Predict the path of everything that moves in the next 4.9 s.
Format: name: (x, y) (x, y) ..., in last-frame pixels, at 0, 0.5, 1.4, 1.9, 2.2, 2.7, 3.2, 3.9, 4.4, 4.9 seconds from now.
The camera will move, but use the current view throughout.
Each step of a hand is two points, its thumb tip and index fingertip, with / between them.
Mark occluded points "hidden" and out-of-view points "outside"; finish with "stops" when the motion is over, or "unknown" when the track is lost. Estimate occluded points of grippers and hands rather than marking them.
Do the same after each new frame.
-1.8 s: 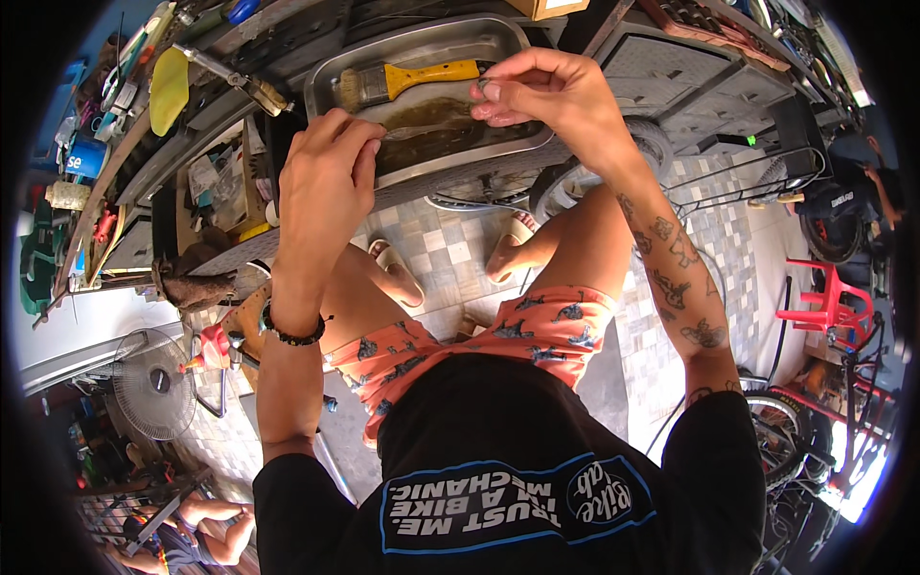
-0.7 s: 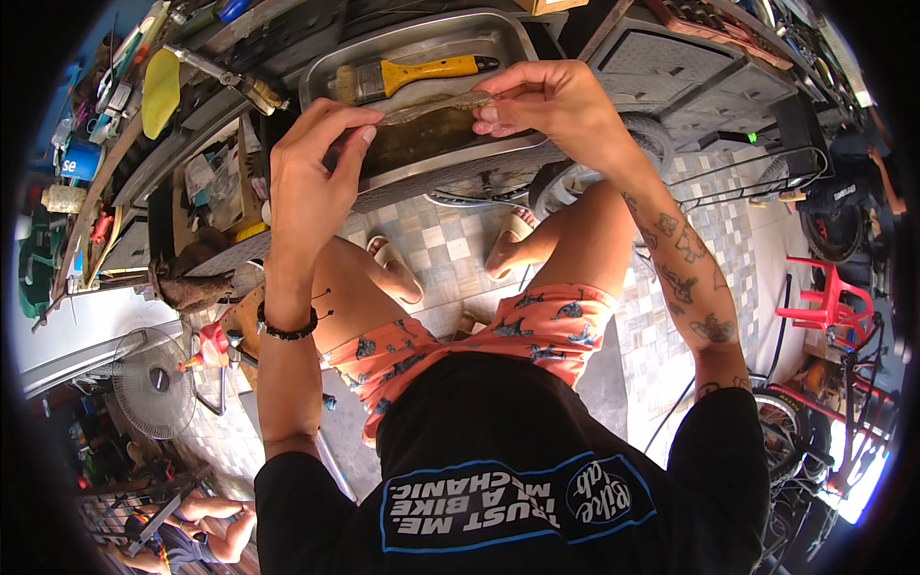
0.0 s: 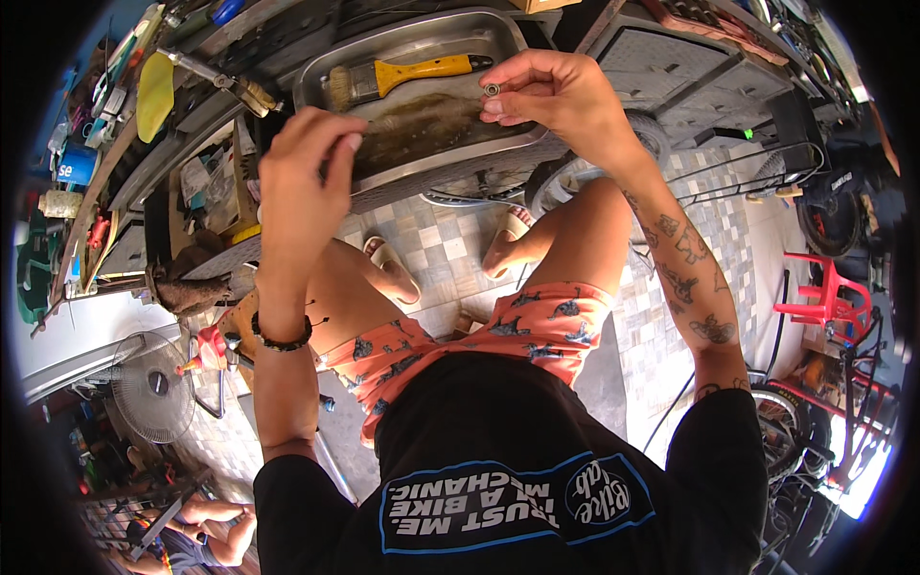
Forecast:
clear-handled toothbrush: (385, 129) (405, 114) (405, 107) (401, 104) (421, 111) (407, 115) (419, 111) (390, 132) (417, 112) (392, 127)
small metal bearing: (492, 89) (483, 101) (467, 97) (478, 93) (470, 100) (481, 100) (475, 98) (492, 87) (471, 102) (490, 93)
left hand: (353, 135)/(362, 120) (373, 132)/(382, 118) (360, 130)/(368, 116) (367, 129)/(376, 116) (374, 130)/(384, 116) (365, 131)/(374, 114) (369, 129)/(378, 114) (349, 134)/(361, 121) (372, 131)/(382, 115) (355, 127)/(364, 114)
right hand: (494, 99)/(484, 83) (479, 114)/(477, 101) (473, 107)/(467, 93) (478, 103)/(466, 89) (477, 107)/(465, 93) (485, 108)/(477, 94) (482, 108)/(489, 92) (494, 102)/(482, 81) (477, 115)/(464, 91) (489, 110)/(483, 91)

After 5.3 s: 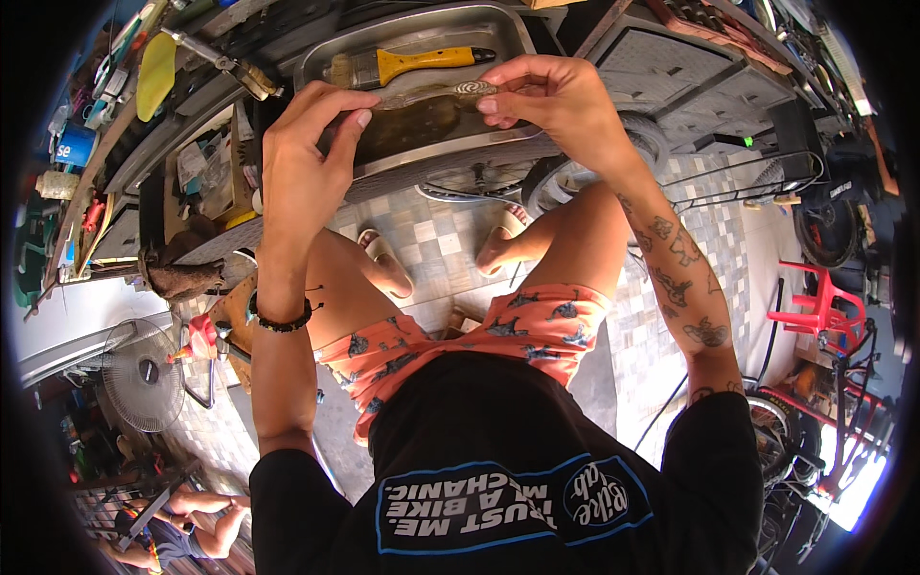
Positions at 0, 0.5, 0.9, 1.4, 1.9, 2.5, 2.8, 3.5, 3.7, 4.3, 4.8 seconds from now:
clear-handled toothbrush: (402, 98) (389, 112) (421, 98) (391, 104) (404, 98) (416, 96) (390, 99) (385, 94) (383, 92) stops
left hand: (369, 113)/(379, 97) (354, 120)/(367, 106) (372, 113)/(381, 97) (361, 120)/(370, 106) (375, 114)/(384, 100) (370, 115)/(381, 100) (360, 113)/(368, 96) (345, 117)/(353, 101) stops

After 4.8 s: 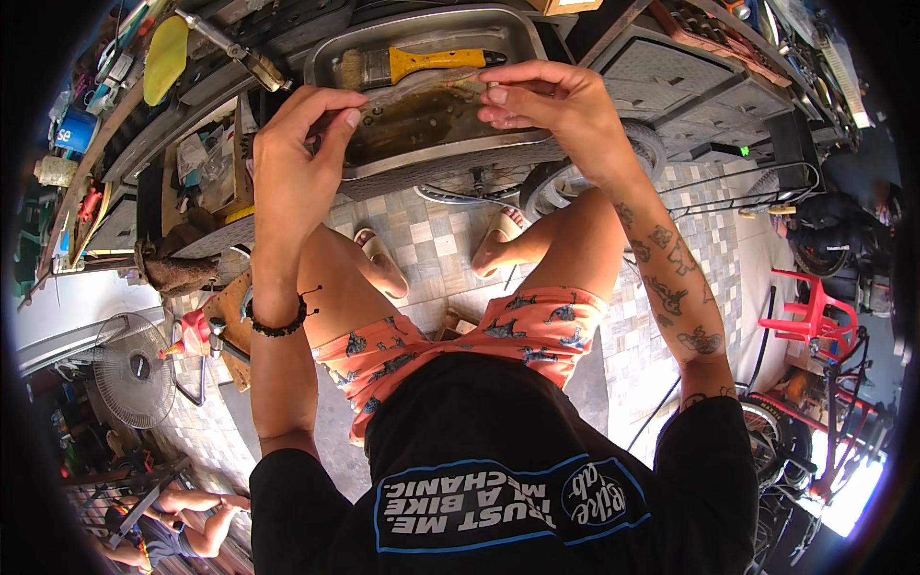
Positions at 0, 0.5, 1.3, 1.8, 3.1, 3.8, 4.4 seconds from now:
clear-handled toothbrush: (388, 91) (389, 93) (391, 92) (420, 97) (408, 85) (389, 107) (413, 94)
small metal bearing: (492, 85) (488, 86) (491, 81) (483, 94) (502, 85) (513, 87) (480, 89)
left hand: (352, 113)/(360, 98) (353, 115)/(359, 100) (353, 116)/(360, 102) (382, 116)/(392, 100) (371, 105)/(379, 92) (359, 112)/(370, 100) (368, 113)/(379, 97)
right hand: (498, 91)/(482, 79) (496, 92)/(479, 82) (501, 87)/(487, 74) (484, 109)/(475, 87) (503, 100)/(494, 75) (510, 100)/(508, 84) (489, 104)/(485, 82)

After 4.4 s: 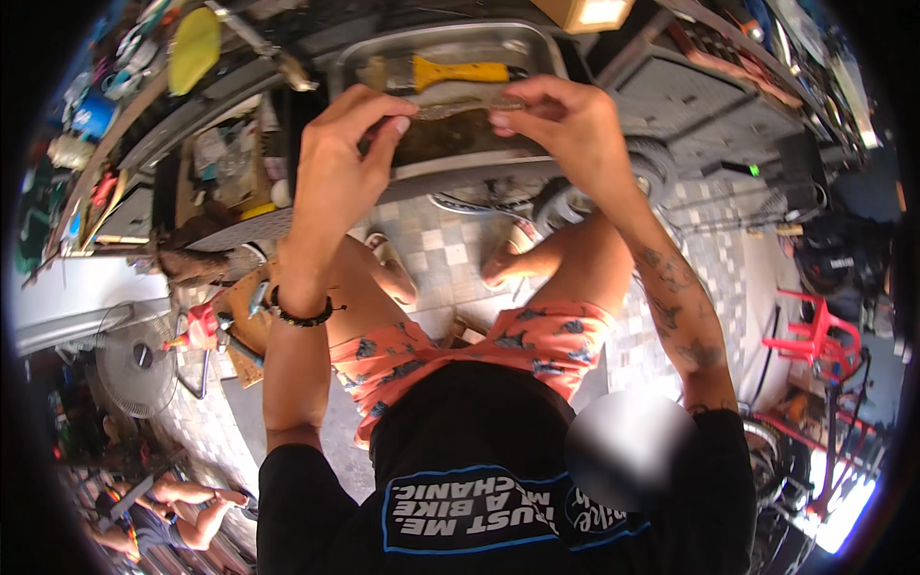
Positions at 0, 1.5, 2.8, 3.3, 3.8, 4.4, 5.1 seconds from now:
clear-handled toothbrush: (438, 103) (410, 137) stops
brown rag: (194, 264) (167, 194) (220, 252) (211, 252) (214, 270) (236, 241) (236, 241)
metal air blow gun: (270, 52) (270, 52) (270, 52) (270, 52) (270, 52) (270, 52) (264, 32)
left hand: (393, 120)/(405, 104) (161, 246)/(164, 210) (182, 250)/(194, 216) (202, 260)/(206, 233) (188, 278)/(197, 247) (275, 92)/(251, 60) (289, 40)/(276, 50)
right hand: (510, 118)/(507, 96) (186, 205)/(176, 202) (181, 238)/(164, 234) (190, 248)/(176, 250) (195, 252)/(194, 242) (488, 162)/(484, 137) (589, 261)/(587, 255)

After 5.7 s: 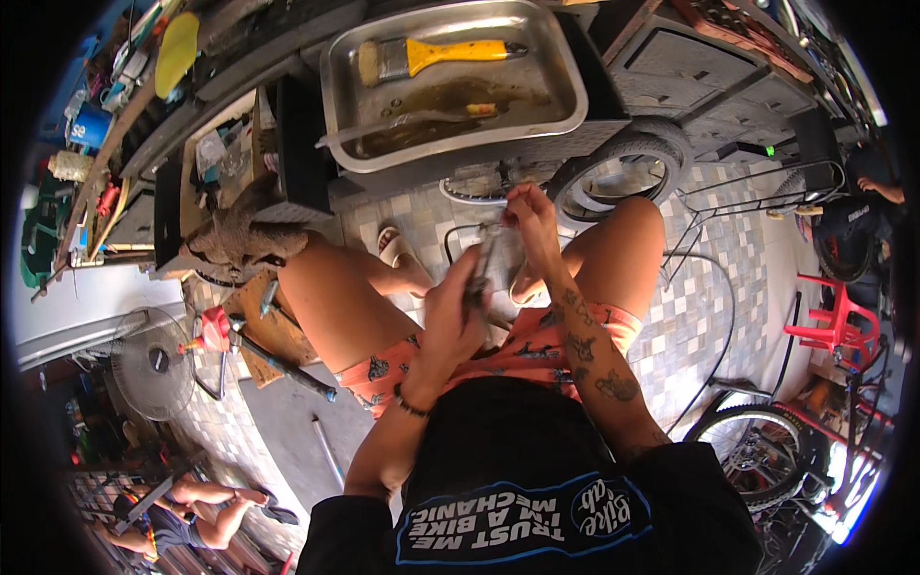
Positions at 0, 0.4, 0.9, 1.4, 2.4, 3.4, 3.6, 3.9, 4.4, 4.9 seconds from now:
metal air blow gun: (480, 263) (469, 238) (480, 236) (481, 221) (473, 209) (484, 228) stops
left hand: (476, 287)/(468, 241) (483, 250)/(471, 244) (493, 241)/(482, 246) (488, 222)/(491, 235) (493, 216)/(492, 234) (486, 230)/(492, 250) stops

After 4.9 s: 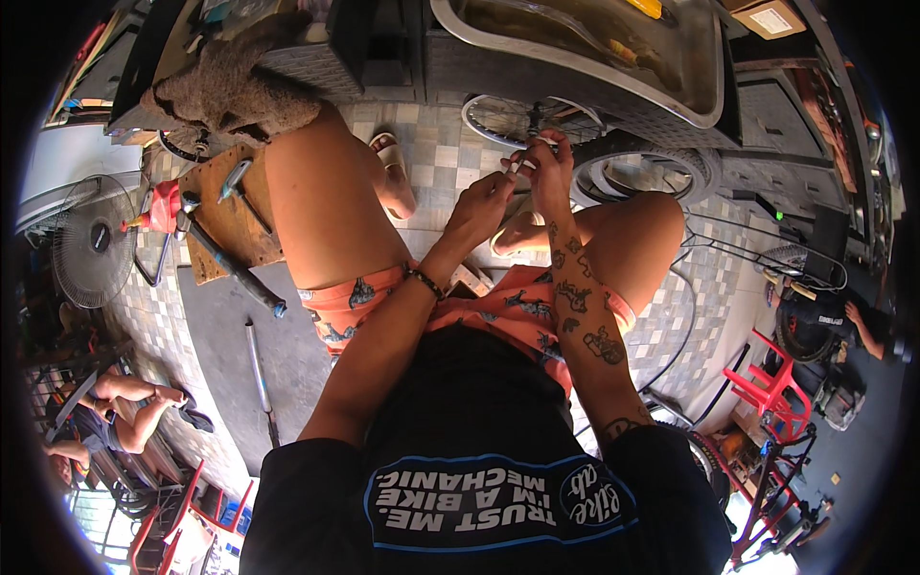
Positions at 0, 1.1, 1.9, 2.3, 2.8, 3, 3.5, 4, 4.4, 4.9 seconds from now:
metal air blow gun: (513, 167) (462, 166) (436, 158) (460, 171) (514, 175) stops
left hand: (512, 174)/(505, 199) (481, 156)/(477, 172) (462, 160)/(454, 169) (472, 160)/(463, 172) (513, 175)/(511, 199) (511, 180)/(511, 205) stops
right hand: (533, 146)/(542, 133) (501, 166)/(506, 147) (475, 169)/(477, 162) (487, 165)/(491, 154) (532, 146)/(531, 140) (531, 147)/(532, 140) (531, 148)/(541, 132) stops

